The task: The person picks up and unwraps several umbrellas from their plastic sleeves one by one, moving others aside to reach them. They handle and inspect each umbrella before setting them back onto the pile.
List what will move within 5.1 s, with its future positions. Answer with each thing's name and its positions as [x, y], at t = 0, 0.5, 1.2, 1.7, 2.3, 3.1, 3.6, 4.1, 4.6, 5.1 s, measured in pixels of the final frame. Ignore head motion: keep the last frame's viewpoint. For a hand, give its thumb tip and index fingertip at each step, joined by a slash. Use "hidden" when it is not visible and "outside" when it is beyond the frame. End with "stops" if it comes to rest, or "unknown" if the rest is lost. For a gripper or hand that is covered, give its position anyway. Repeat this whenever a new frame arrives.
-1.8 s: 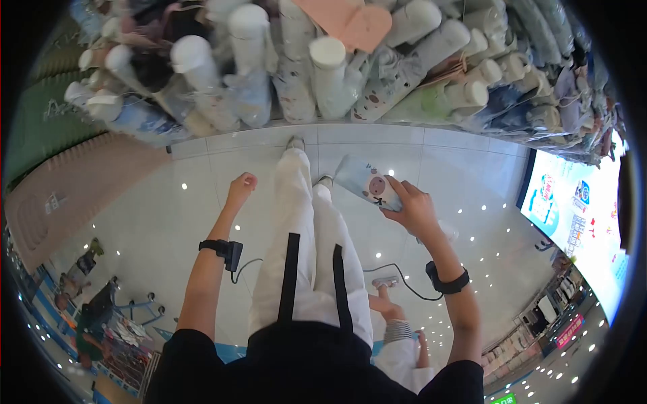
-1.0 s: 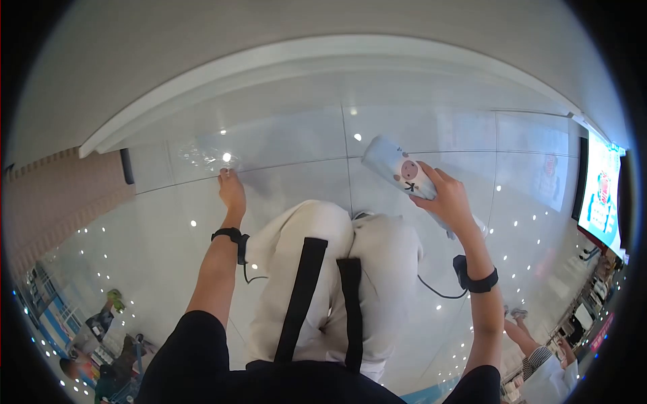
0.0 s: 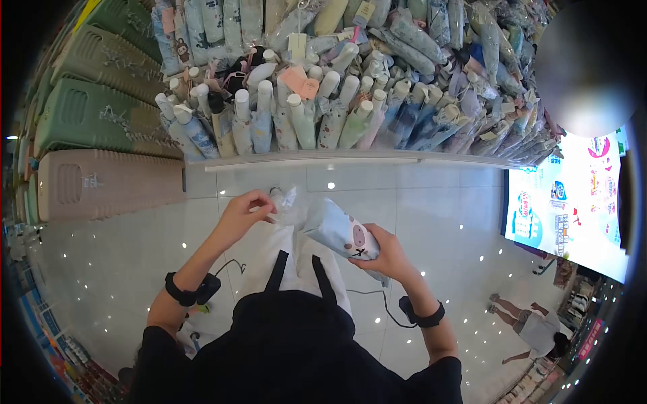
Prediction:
light blue cartoon-print umbrella: [350, 239] [280, 203] [300, 167] [297, 157] [291, 173] [318, 136] [304, 164] [302, 178] [308, 181] [304, 191]
clear plastic sleeve: [286, 203] [294, 183] [291, 158] [263, 161] [264, 190] [274, 162] [276, 165] [272, 157] [274, 156] [260, 153]
left hand: [271, 208]/[272, 208] [248, 169]/[252, 167] [250, 162]/[254, 153] [234, 167]/[239, 162] [234, 192]/[233, 185] [238, 148]/[241, 127] [254, 161]/[253, 149] [256, 159]/[253, 136] [256, 163]/[258, 134] [250, 155]/[249, 145]
right hand: [354, 262]/[359, 228] [300, 232]/[284, 188] [316, 194]/[300, 153] [313, 171]/[306, 150] [298, 183]/[299, 171] [314, 133]/[314, 140] [299, 164]/[300, 170] [296, 178]/[300, 184] [298, 182]/[304, 186] [286, 189]/[299, 192]

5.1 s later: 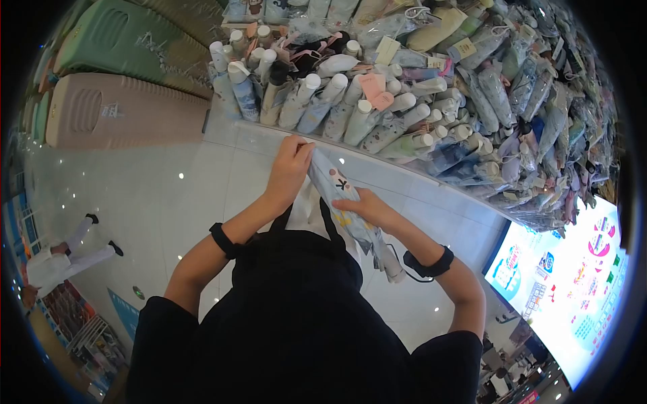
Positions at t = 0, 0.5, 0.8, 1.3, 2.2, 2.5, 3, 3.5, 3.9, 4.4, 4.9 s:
light blue cartoon-print umbrella: [349, 207] [350, 198] [347, 174] [460, 175] [474, 164] [482, 159] [498, 179] [487, 272] [508, 236] [493, 192] [498, 192]
clear plastic sleeve: [307, 139] [291, 111] [283, 70] [445, 110] [451, 121] [466, 137] [493, 162] [489, 259] [499, 234] [486, 189] [495, 188]
left hand: [309, 155]/[312, 146] [318, 151]/[320, 146] [321, 119]/[297, 108] [450, 143]/[443, 132] [451, 132]/[444, 128] [463, 156]/[457, 156] [480, 201]/[469, 194] [480, 256]/[471, 278] [483, 209]/[475, 209] [474, 203]/[469, 192] [487, 198]/[483, 185]
right hand: [335, 203]/[341, 203] [334, 195]/[344, 181] [333, 183]/[349, 163] [430, 189]/[440, 166] [461, 209]/[453, 189] [463, 218]/[453, 203] [460, 237]/[453, 221] [466, 251]/[487, 242] [491, 226]/[494, 224] [479, 193]/[486, 190] [491, 202]/[499, 193]

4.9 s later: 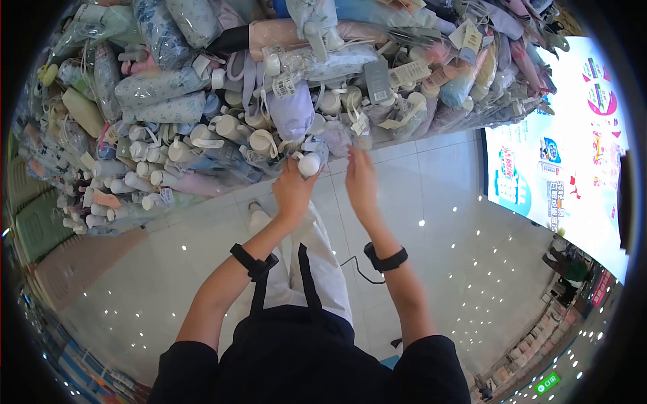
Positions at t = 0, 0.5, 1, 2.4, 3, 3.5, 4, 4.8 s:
light blue cartoon-print umbrella: [311, 159] [312, 154] [312, 156] [312, 144] [306, 149] [288, 150] [293, 147] [319, 139]
clear plastic sleeve: [313, 151] [312, 149] [308, 152] [303, 153] [293, 158] [278, 160] [287, 153] [311, 146]
wrapped blue patterned umbrella with white loop handle: [99, 229] [99, 229] [99, 229] [99, 229] [99, 229] [99, 229] [98, 225] [106, 286]
left hand: [317, 172]/[295, 159] [313, 169]/[300, 156] [315, 167]/[301, 160] [230, 218]/[226, 214] [171, 265]/[169, 264] [113, 262]/[114, 258] [98, 222]/[92, 219] [107, 289]/[99, 289]
right hand: [341, 165]/[345, 145] [336, 139]/[332, 124] [331, 139]/[322, 115] [319, 177]/[327, 163] [295, 152]/[318, 147] [282, 146]/[313, 143] [284, 152]/[298, 148] [308, 153]/[327, 146]

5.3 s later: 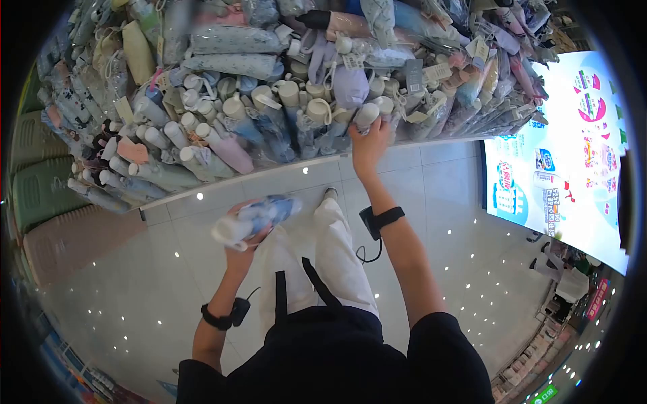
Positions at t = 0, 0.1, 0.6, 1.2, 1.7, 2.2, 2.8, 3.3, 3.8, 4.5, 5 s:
light blue cartoon-print umbrella: [362, 121] [369, 129] [430, 147] [435, 159] [437, 163] [435, 166] [417, 170] [170, 221] [100, 204] [100, 194] [103, 197]
clear plastic sleeve: [358, 126] [366, 132] [420, 146] [425, 158] [427, 162] [425, 165] [406, 173] [175, 228] [104, 209] [104, 197] [108, 200]
wrapped blue patterned umbrella with white loop handle: [256, 220] [290, 200] [339, 143] [343, 138] [346, 134] [332, 128] [331, 136] stops
left hand: [269, 226]/[252, 205] [314, 203]/[298, 182] [374, 146]/[361, 130] [377, 141]/[357, 113] [375, 140]/[369, 114] [360, 133]/[348, 118] [352, 158]/[345, 153] [190, 249]/[176, 227] [116, 225]/[104, 220] [121, 212]/[117, 207] [85, 207]/[84, 203]
right hand: [354, 125]/[373, 118] [358, 136]/[375, 127] [425, 149]/[437, 140] [434, 161]/[441, 154] [437, 166]/[444, 156] [435, 170]/[440, 163] [416, 177]/[421, 162] [160, 241]/[159, 219] [77, 225]/[78, 211] [89, 201]/[93, 189] [93, 211]/[98, 196]

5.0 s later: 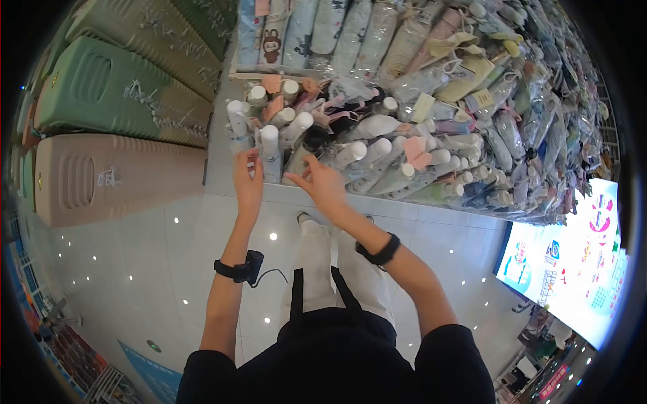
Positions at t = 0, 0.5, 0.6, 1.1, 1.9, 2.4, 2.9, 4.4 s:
clear plastic sleeve: hidden hidden hidden hidden [538, 178] [538, 178] [546, 167] [536, 200]
left hand: [258, 160]/[258, 153] [359, 170]/[363, 162] [380, 168]/[383, 160] [464, 170]/[466, 165] [511, 187]/[513, 183] [540, 189]/[540, 186] [546, 193]/[545, 190] [562, 210]/[559, 194]
right hand: [289, 176]/[306, 161] [538, 296]/[541, 296] [552, 340]/[548, 325] [579, 300]/[580, 291] [536, 226]/[536, 222] [557, 211]/[559, 209] [564, 185]/[565, 182] [564, 213]/[561, 220]

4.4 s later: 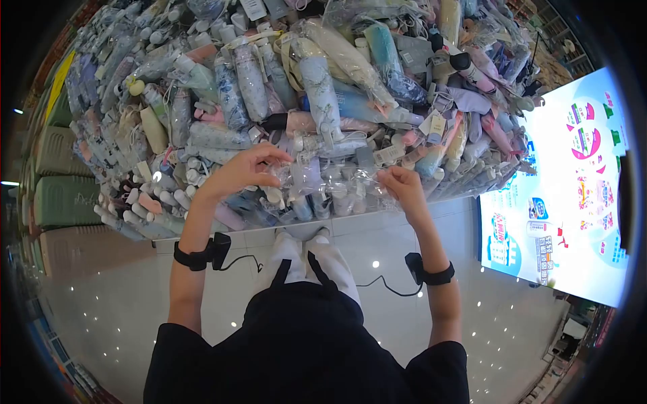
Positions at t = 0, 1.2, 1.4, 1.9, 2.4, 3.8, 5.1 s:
clear plastic sleeve: [329, 177] [296, 217] [292, 220] [282, 224] [279, 217] [271, 205] [245, 185]
left hand: [279, 184]/[289, 157] [245, 214]/[244, 179] [240, 217]/[229, 192] [226, 214]/[219, 207] [200, 206]/[196, 203] [217, 204]/[209, 197] [181, 202]/[186, 203]
right hand: [379, 172]/[383, 187] [284, 193]/[287, 186] [286, 191]/[291, 186] [286, 196]/[291, 192] [264, 200]/[268, 196] [270, 210]/[274, 203] [291, 190]/[293, 187]

